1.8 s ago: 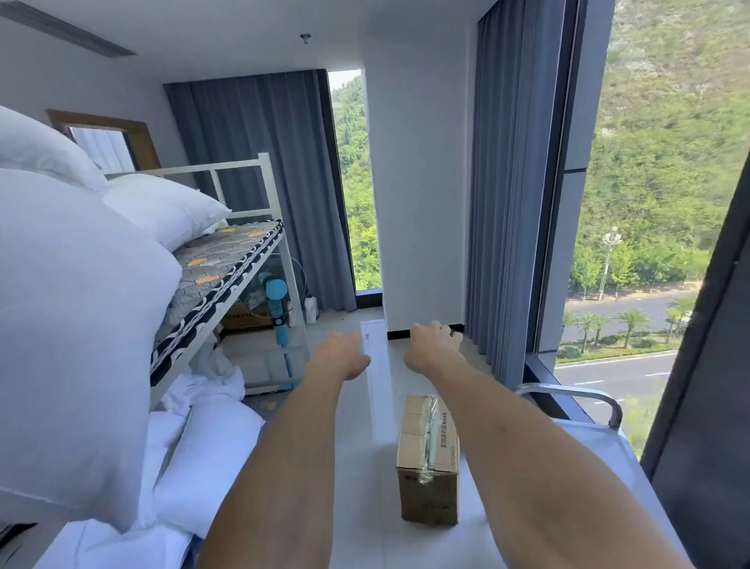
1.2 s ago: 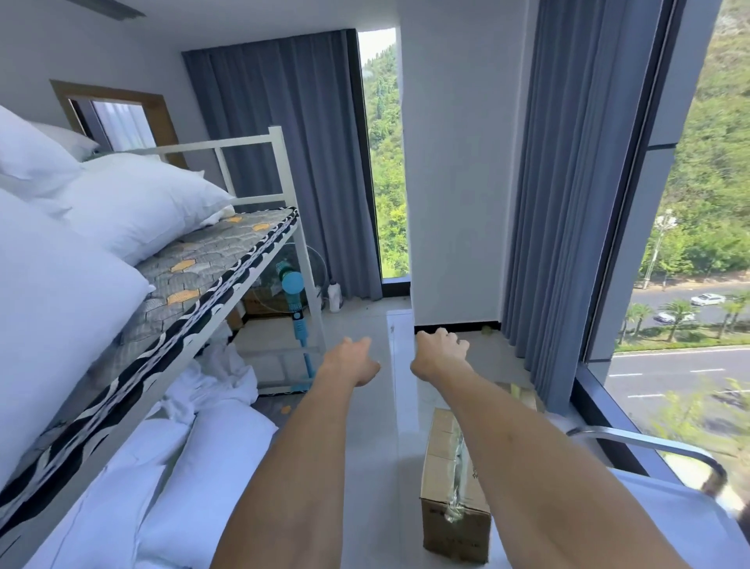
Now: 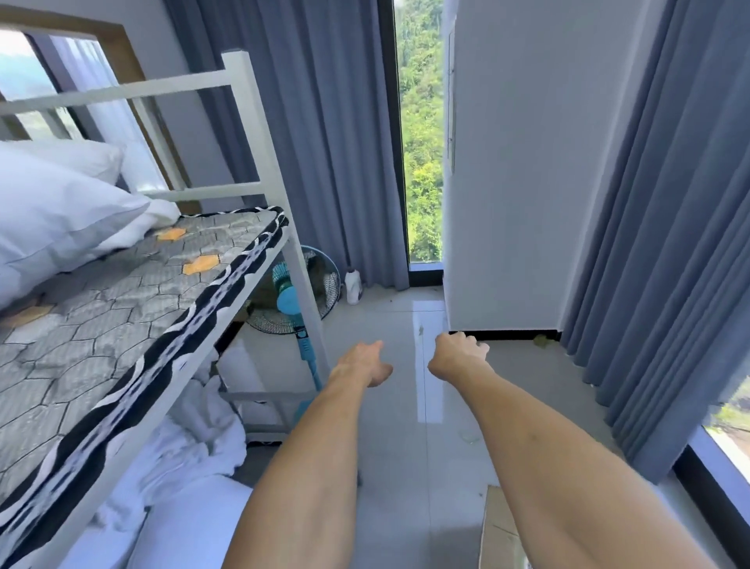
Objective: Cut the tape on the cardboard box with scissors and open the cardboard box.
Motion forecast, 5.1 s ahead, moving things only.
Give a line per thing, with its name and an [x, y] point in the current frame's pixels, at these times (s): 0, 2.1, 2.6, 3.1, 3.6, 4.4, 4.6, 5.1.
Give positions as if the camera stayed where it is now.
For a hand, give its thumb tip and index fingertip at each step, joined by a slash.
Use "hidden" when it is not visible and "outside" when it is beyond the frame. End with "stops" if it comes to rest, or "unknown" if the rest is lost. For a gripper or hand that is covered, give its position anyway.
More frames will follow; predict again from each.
black-handled scissors: hidden [309, 490] [303, 510] [312, 503] [391, 450] [481, 463] [487, 465] [510, 489]
left hand: [385, 364]/[377, 352] [328, 500]/[313, 504] [306, 515]/[295, 517] [315, 507]/[310, 510] [391, 457]/[388, 456] [471, 453]/[476, 458] [482, 453]/[484, 455] [507, 473]/[511, 476]
right hand: [447, 360]/[445, 354] [349, 460]/[333, 449] [330, 495]/[313, 482] [333, 486]/[324, 477] [397, 454]/[393, 462] [480, 477]/[478, 475] [484, 483]/[482, 474] [512, 506]/[512, 501]

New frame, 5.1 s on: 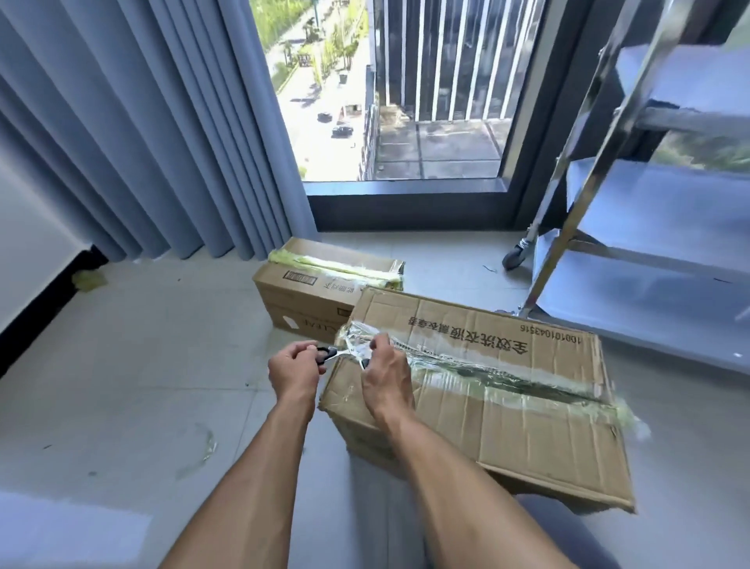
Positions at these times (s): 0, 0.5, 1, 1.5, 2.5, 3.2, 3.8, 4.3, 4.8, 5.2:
black-handled scissors: [347, 351] [414, 364] [401, 326] [364, 325] [360, 333] [383, 338] [444, 363] [517, 390] [572, 401] [573, 406]
left hand: [311, 354]/[318, 347] [381, 325]/[393, 337] [356, 356]/[340, 352] [346, 345]/[336, 348] [346, 345]/[337, 346] [342, 348]/[336, 346] [350, 350]/[331, 341] [460, 379]/[458, 370] [519, 390]/[517, 386] [518, 405]/[515, 402]
right hand: [379, 355]/[367, 354] [446, 364]/[435, 374] [427, 340]/[419, 350] [387, 328]/[388, 343] [375, 333]/[373, 331] [408, 337]/[400, 337] [467, 362]/[461, 359] [547, 383]/[549, 393] [612, 404]/[613, 411] [607, 412]/[609, 413]

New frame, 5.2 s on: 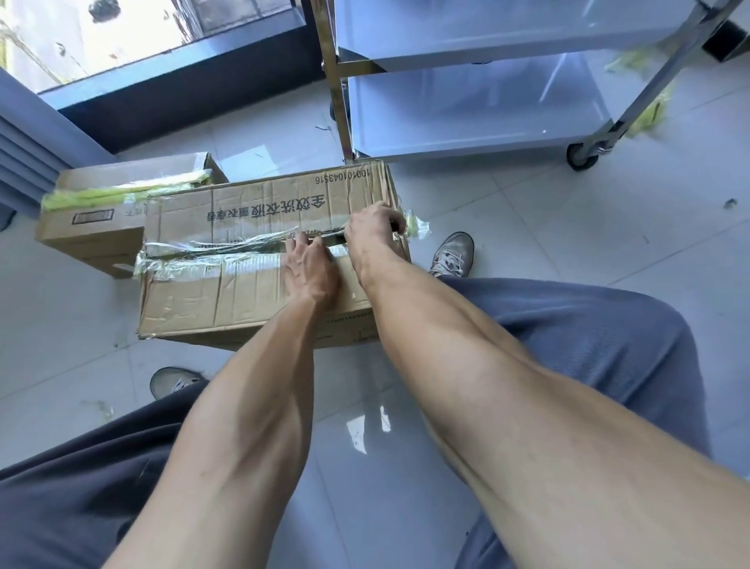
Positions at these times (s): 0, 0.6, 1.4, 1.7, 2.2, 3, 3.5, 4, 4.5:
black-handled scissors: [341, 237] [352, 229] [310, 187] [276, 247] [288, 235] [319, 210] [372, 228] [334, 263] [355, 240]
large cardboard box: [272, 258] [272, 258] [261, 297] [266, 306] [280, 294] [272, 279] [268, 300] stops
left hand: [318, 255]/[320, 253] [311, 239]/[316, 237] [310, 325]/[306, 335] [260, 409]/[262, 415] [231, 278]/[236, 269] [284, 233]/[287, 232] [348, 260]/[356, 270] [309, 278]/[324, 265] [323, 262]/[333, 252]
right hand: [374, 229]/[382, 230] [392, 214]/[380, 216] [350, 191]/[343, 196] [311, 241]/[305, 244] [310, 251]/[308, 233] [336, 228]/[335, 215] [372, 232]/[370, 223] [374, 229]/[375, 222] [368, 243]/[374, 241]

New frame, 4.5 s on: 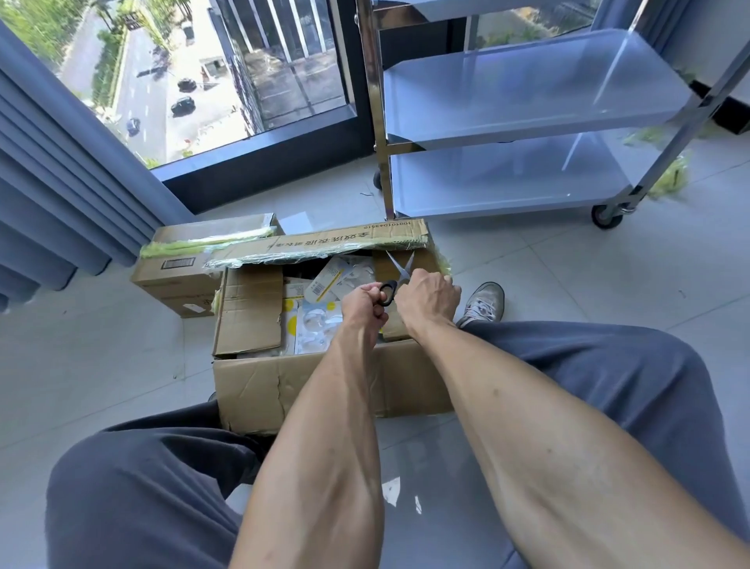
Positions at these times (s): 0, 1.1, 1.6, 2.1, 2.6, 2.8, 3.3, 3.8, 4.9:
black-handled scissors: [401, 279] hidden hidden [392, 213] [352, 225] [309, 248] [247, 279] [362, 276] outside
large cardboard box: [328, 326] [330, 318] [329, 319] [327, 303] [358, 316] stops
left hand: [373, 298]/[382, 289] [376, 280]/[381, 271] [359, 275]/[345, 236] [332, 230]/[325, 203] [312, 241]/[315, 240] [302, 264]/[301, 267] [234, 290]/[238, 280] [341, 281]/[355, 278] outside
right hand: [413, 282]/[417, 281] [441, 268]/[444, 256] [434, 293]/[441, 278] [403, 224]/[401, 218] [357, 230]/[359, 230] [315, 248]/[317, 253] [249, 278]/[249, 280] [362, 276]/[364, 278] outside

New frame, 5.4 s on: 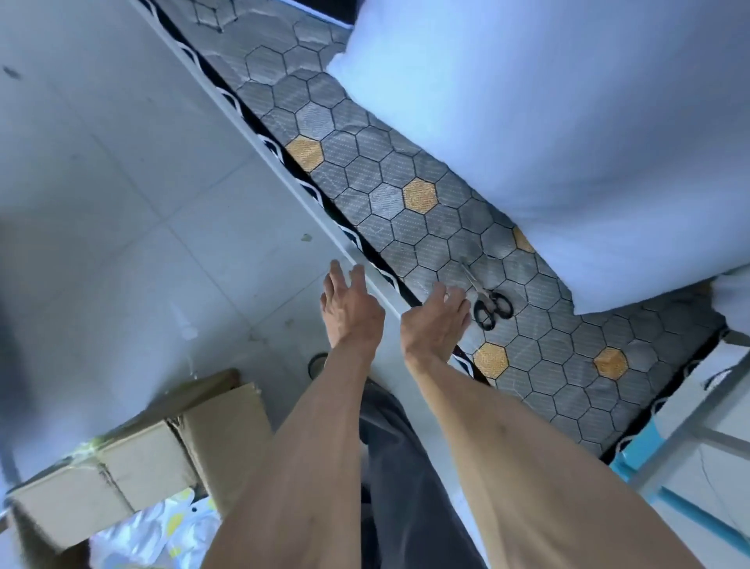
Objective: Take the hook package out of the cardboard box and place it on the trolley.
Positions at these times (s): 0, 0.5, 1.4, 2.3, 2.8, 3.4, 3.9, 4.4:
large cardboard box: [146, 493] [146, 493] [172, 548] outside outside outside stops
white and yellow hook package: [190, 531] [190, 531] [190, 531] [190, 531] [190, 531] [195, 550] outside outside
white and yellow hook package: [135, 539] [135, 539] [135, 539] [135, 539] [135, 539] [151, 505] [143, 524] outside
left hand: [360, 302]/[357, 269] [126, 455]/[105, 429] outside outside outside [182, 567]/[219, 550] outside outside
right hand: [426, 314]/[437, 293] [180, 412]/[176, 399] [170, 547]/[140, 529] [124, 510]/[88, 481] [95, 509]/[67, 495] [149, 498]/[142, 491] [136, 520]/[139, 512] outside

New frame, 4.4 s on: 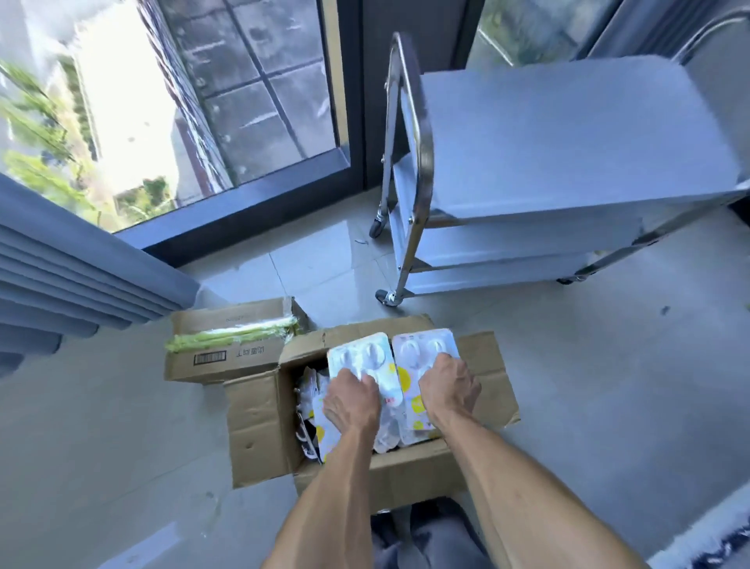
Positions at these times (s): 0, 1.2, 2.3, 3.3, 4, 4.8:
white and yellow hook package: [364, 367] [633, 95] [507, 44] [447, 116] [453, 94] [454, 102]
white and yellow hook package: [425, 370] outside [586, 36] [506, 102] [510, 89] [512, 100]
left hand: [363, 375]/[359, 391] [681, 59]/[644, 78] outside/[515, 19] [455, 92]/[450, 100] [467, 83]/[452, 78] [563, 196]/[546, 201]
right hand: [440, 372]/[437, 368] outside [620, 1]/[615, 14] [522, 83]/[519, 88] [534, 80]/[535, 80] [630, 197]/[616, 195]

